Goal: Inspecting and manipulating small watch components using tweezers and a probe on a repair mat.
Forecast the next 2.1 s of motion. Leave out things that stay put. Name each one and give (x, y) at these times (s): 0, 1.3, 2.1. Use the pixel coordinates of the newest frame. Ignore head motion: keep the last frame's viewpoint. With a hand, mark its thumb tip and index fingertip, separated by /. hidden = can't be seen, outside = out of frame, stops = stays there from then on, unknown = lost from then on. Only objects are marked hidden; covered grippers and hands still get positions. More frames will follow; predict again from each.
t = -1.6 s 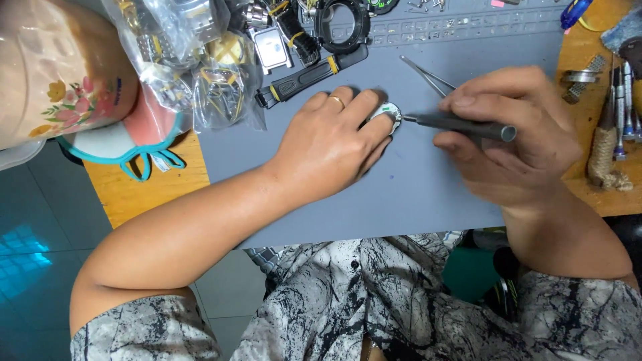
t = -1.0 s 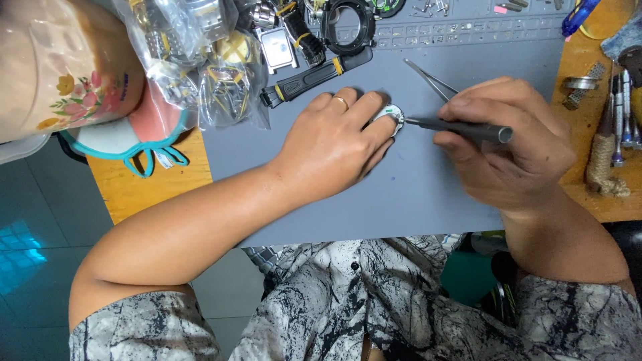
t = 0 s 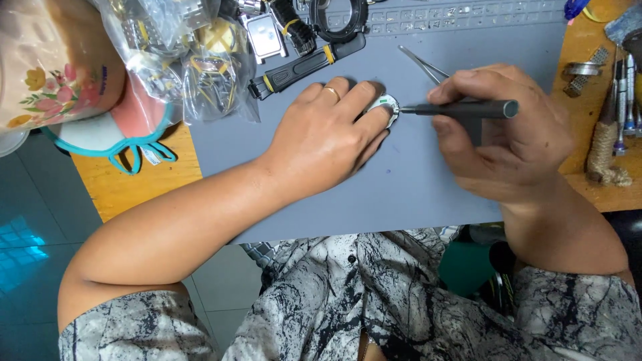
dark grey precision screwdriver: (459, 109) (464, 84) (431, 123)
steel tweezers: (427, 68) (440, 48) (430, 115)
right hand: (437, 119)/(460, 80) (443, 92)/(444, 78) (438, 109)/(410, 106)

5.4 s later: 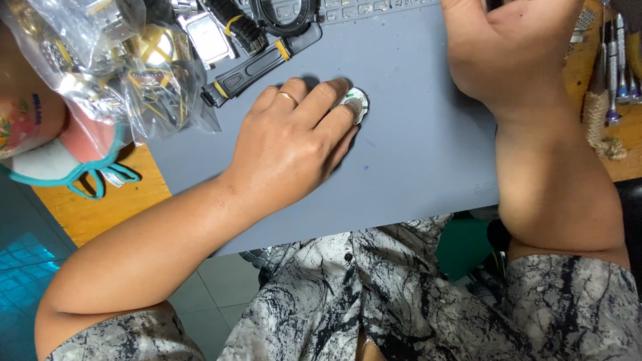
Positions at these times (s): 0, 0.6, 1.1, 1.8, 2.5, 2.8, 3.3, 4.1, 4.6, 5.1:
dark grey precision screwdriver: hidden hidden hidden (512, 22) (456, 100) (449, 101) (446, 101) (409, 131) (416, 138) (407, 133)
left hand: (355, 120)/(348, 107) (345, 114)/(340, 110) (345, 115)/(339, 107) (346, 111)/(335, 108) (349, 112)/(347, 98) (348, 111)/(347, 99) (349, 112)/(345, 99) (349, 112)/(347, 99) (348, 115)/(346, 103) (350, 121)/(347, 106)

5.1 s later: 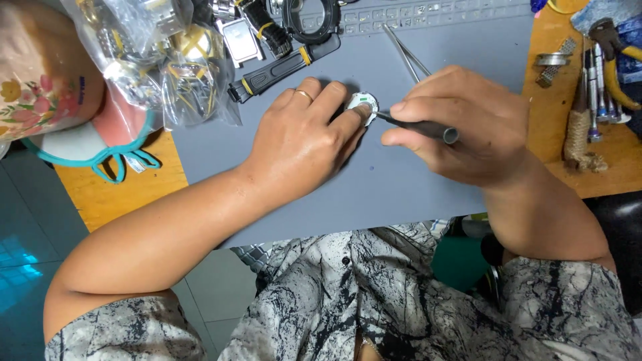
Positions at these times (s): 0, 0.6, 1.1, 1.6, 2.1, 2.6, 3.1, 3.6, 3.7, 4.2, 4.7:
dark grey precision screwdriver: (416, 125) (421, 116) (416, 119) (420, 127) (419, 123) (419, 129) (427, 127) (423, 125) (420, 130) (426, 137) (425, 119)
left hand: (364, 119)/(362, 105) (365, 123)/(352, 115) (365, 127)/(360, 110) (367, 126)/(357, 114) (365, 124)/(352, 118) (365, 124)/(357, 113) stops
right hand: (379, 131)/(401, 111) (406, 122)/(400, 84) (390, 128)/(397, 99) (397, 138)/(393, 112) (404, 128)/(396, 101) (391, 139)/(399, 113) (406, 130)/(411, 97) (391, 134)/(410, 105) (391, 137)/(401, 107) (394, 143)/(396, 121) (414, 123)/(411, 95)

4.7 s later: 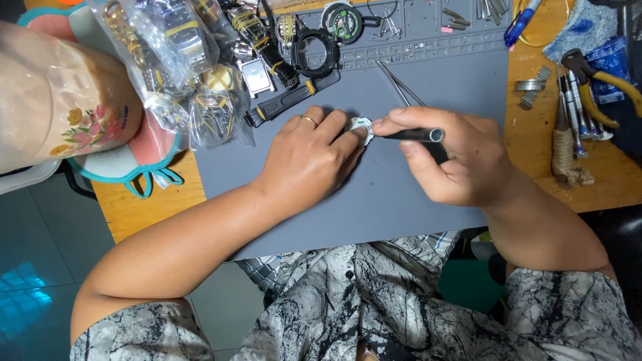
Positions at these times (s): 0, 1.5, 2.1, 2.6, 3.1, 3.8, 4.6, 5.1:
dark grey precision screwdriver: (409, 134) (405, 134) (409, 129) (418, 133) (408, 127) (412, 131) (413, 129) (411, 120)
left hand: (363, 142)/(356, 133) (352, 137)/(357, 127) (348, 136)/(358, 125) (349, 132)/(357, 123) (348, 134)/(357, 124) (367, 150)/(362, 123) (348, 149)/(364, 121) (348, 149)/(363, 121)
right hand: (401, 138)/(395, 114) (392, 136)/(392, 118) (390, 139)/(399, 112) (390, 144)/(408, 96) (394, 138)/(397, 107) (394, 143)/(391, 122) (388, 136)/(393, 110) (392, 133)/(395, 108)

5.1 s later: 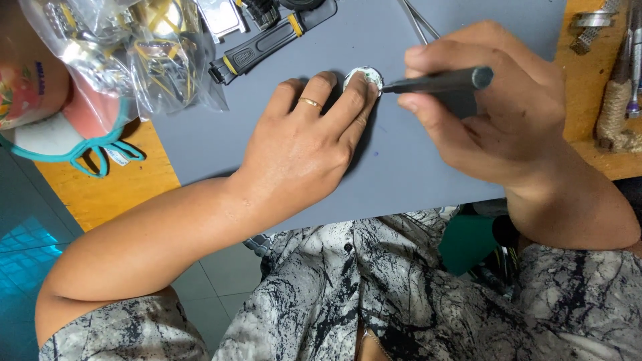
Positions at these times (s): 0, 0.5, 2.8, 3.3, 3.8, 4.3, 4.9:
dark grey precision screwdriver: (437, 82) (447, 74) hidden hidden outside outside outside
left hand: (347, 120)/(367, 81) (349, 121)/(370, 80) (372, 115)/(371, 85) (385, 65)/outside (389, 61)/outside (383, 79)/(377, 35) (377, 102)/(378, 76)
right hand: (409, 101)/(415, 65) (411, 97)/(428, 49) unknown

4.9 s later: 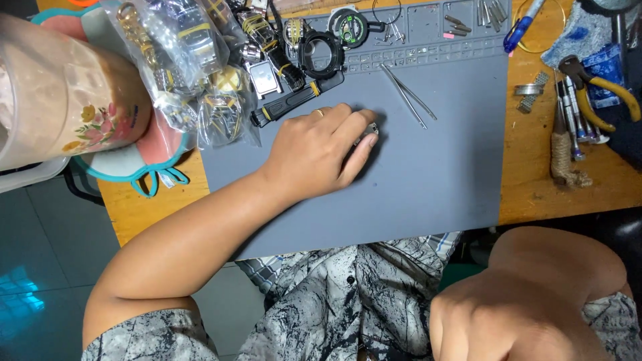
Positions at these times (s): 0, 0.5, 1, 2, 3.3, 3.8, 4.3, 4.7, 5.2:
dark grey precision screwdriver: (522, 154) (516, 150) (456, 95) (444, 91) (475, 79) (493, 75) (482, 81) (456, 85) (465, 83)
left hand: (371, 134)/(372, 117) (374, 154)/(368, 110) (367, 147)/(362, 110) (367, 138)/(366, 113) (363, 121)/(353, 120) unknown
right hand: (554, 308)/(502, 336) (506, 164)/(454, 188) (450, 89)/(426, 95) (440, 84)/(417, 96) (490, 69)/(456, 76) (499, 67)/(452, 79) (489, 73)/(447, 83) (451, 76)/(429, 96) (459, 78)/(437, 92)

